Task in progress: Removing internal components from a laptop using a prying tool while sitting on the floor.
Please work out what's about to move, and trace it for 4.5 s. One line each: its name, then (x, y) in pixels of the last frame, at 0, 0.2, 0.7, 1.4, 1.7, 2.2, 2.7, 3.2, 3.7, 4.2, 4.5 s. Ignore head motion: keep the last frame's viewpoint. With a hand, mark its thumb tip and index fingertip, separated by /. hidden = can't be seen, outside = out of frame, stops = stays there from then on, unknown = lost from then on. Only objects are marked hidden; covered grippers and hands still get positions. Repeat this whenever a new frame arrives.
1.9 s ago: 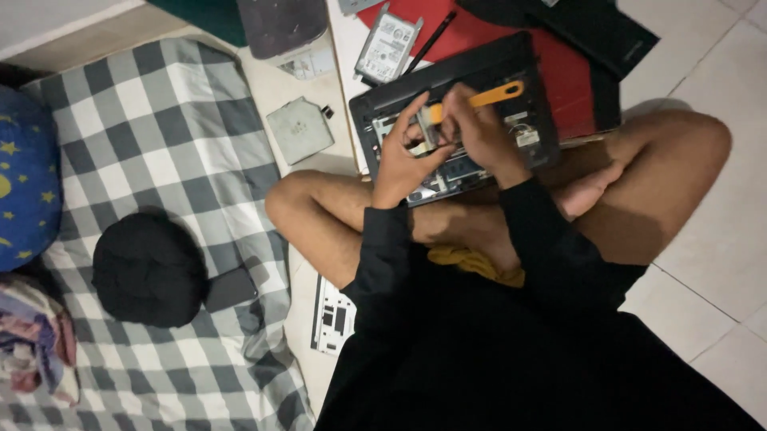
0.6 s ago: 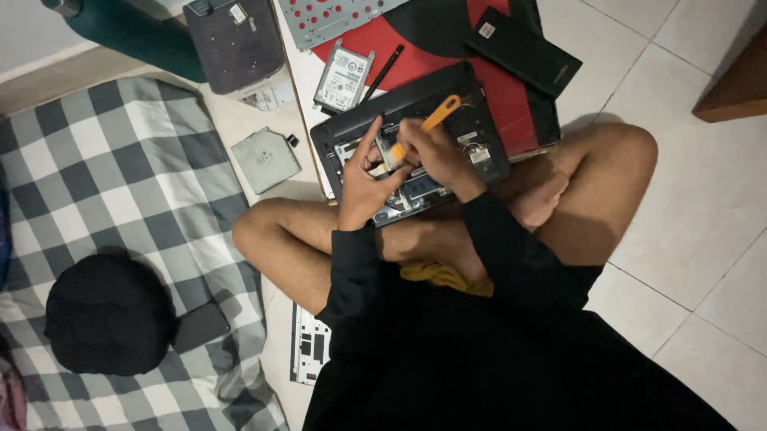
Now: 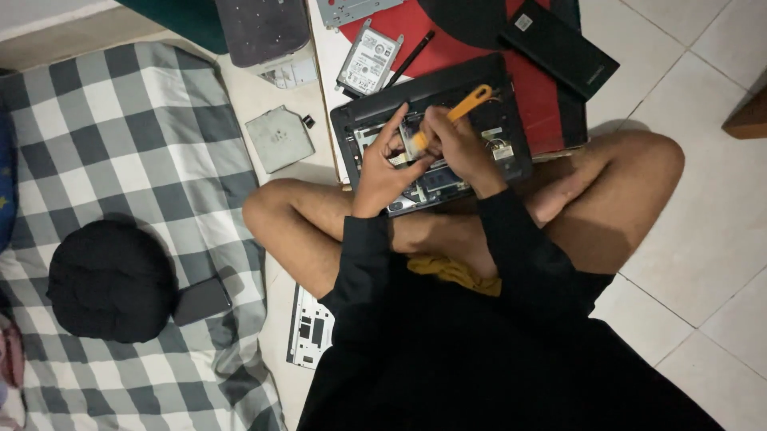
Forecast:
orange-handled brush: (451, 116) (452, 118) (451, 122) (453, 121) (454, 119) (454, 121) (453, 105) (457, 107) (463, 128) (459, 128) (447, 130)
small silver laptop component: (406, 141) (407, 143) (408, 144) (409, 145) (409, 146) (407, 149) (375, 148) (395, 160) (410, 155) stops
left hand: (433, 159)/(404, 103) (433, 158)/(406, 103) (432, 164)/(405, 106) (429, 163)/(402, 107) (433, 162)/(405, 105) (432, 167)/(406, 110) (353, 168)/(309, 137) (346, 186)/(301, 159) (430, 176)/(410, 121) (432, 175)/(409, 120) (430, 172)/(416, 117)
right hand: (429, 108)/(433, 142) (429, 106)/(428, 141) (431, 115)/(433, 147) (434, 111)/(433, 141) (434, 108)/(435, 143) (436, 111)/(432, 139) (371, 125)/(380, 133) (356, 155)/(365, 157) (446, 116)/(445, 144) (446, 113)/(439, 142) (430, 149)/(424, 137)

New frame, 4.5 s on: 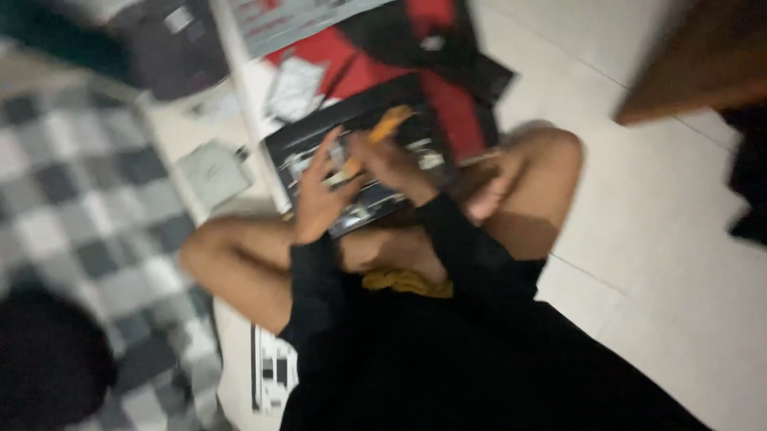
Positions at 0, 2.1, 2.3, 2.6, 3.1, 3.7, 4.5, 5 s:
orange-handled brush: (375, 138) (348, 134) (352, 124) (357, 126) (355, 127) (353, 142) (356, 146) (360, 147)
small silver laptop component: (336, 163) (317, 145) (319, 141) (321, 144) (317, 145) (312, 158) (316, 162) (318, 162)
left hand: (362, 177)/(340, 127) (319, 152)/(304, 125) (329, 144)/(311, 119) (331, 148)/(313, 119) (326, 148)/(312, 120) (323, 164)/(310, 136) (327, 166)/(312, 134) (330, 168)/(311, 135)

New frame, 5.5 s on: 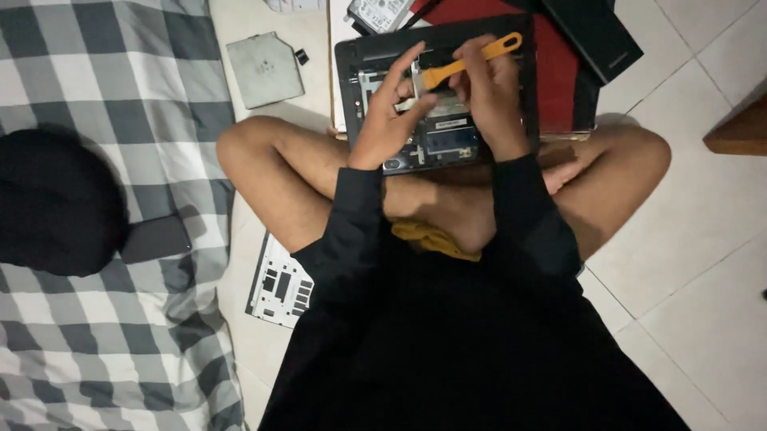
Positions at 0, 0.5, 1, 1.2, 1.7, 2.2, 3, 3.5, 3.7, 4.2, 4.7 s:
orange-handled brush: (467, 61) (473, 83) (474, 86) (473, 83) (473, 85) (472, 83) (476, 82) (473, 80) (472, 80) (469, 78) (463, 80)
smartphone with a red lit screen: hidden hidden (570, 282) (575, 283) (585, 271) (585, 274) (696, 229) (609, 96) (602, 95) (610, 99) hidden
left hand: (433, 96)/(422, 44) (432, 91)/(431, 57) (433, 94)/(432, 57) (435, 92)/(432, 55) (434, 93)/(432, 57) (433, 96)/(430, 59) (432, 93)/(432, 55) (435, 91)/(432, 54) (437, 91)/(432, 53) (434, 88)/(427, 52) (425, 91)/(424, 52)
right hand: (470, 47)/(458, 59) (665, 223)/(667, 221) (558, 288)/(569, 283) (565, 285)/(568, 283) (575, 274)/(603, 262) (579, 272)/(581, 273) (699, 219)/(706, 204) (613, 77)/(617, 87) (588, 78)/(606, 68) (637, 68)/(600, 71) (591, 71)/(572, 74)

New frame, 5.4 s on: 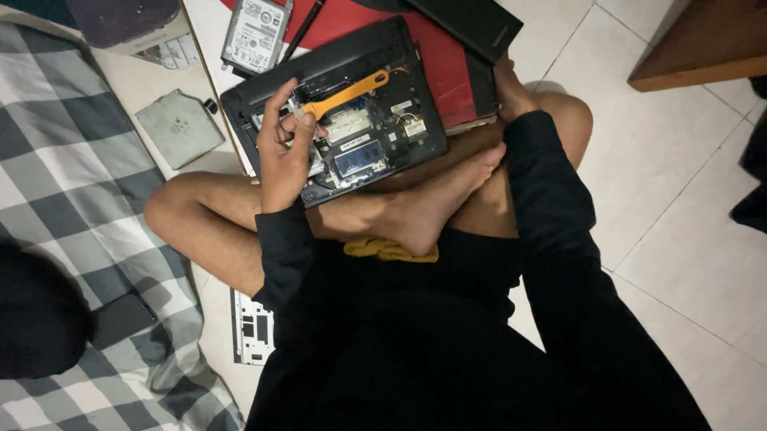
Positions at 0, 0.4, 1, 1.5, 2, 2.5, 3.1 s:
orange-handled brush: (343, 97) (343, 94) (335, 97) (337, 98) (346, 88) (369, 84) (354, 91)
small silver laptop component: (295, 110) (294, 108) (288, 111) (288, 112) (290, 117) (315, 119) (307, 119)
left hand: (309, 114)/(296, 79) (309, 115)/(294, 79) (302, 118)/(287, 82) (300, 118)/(285, 81) (301, 123)/(287, 82) (332, 138)/(301, 82) (334, 140)/(303, 79)
right hand: (492, 41)/(488, 53) (502, 41)/(503, 36) (514, 42)/(507, 36) (588, 67)/(592, 50) (333, 77)/(325, 84) (362, 70)/(356, 86) (343, 82)/(338, 100)

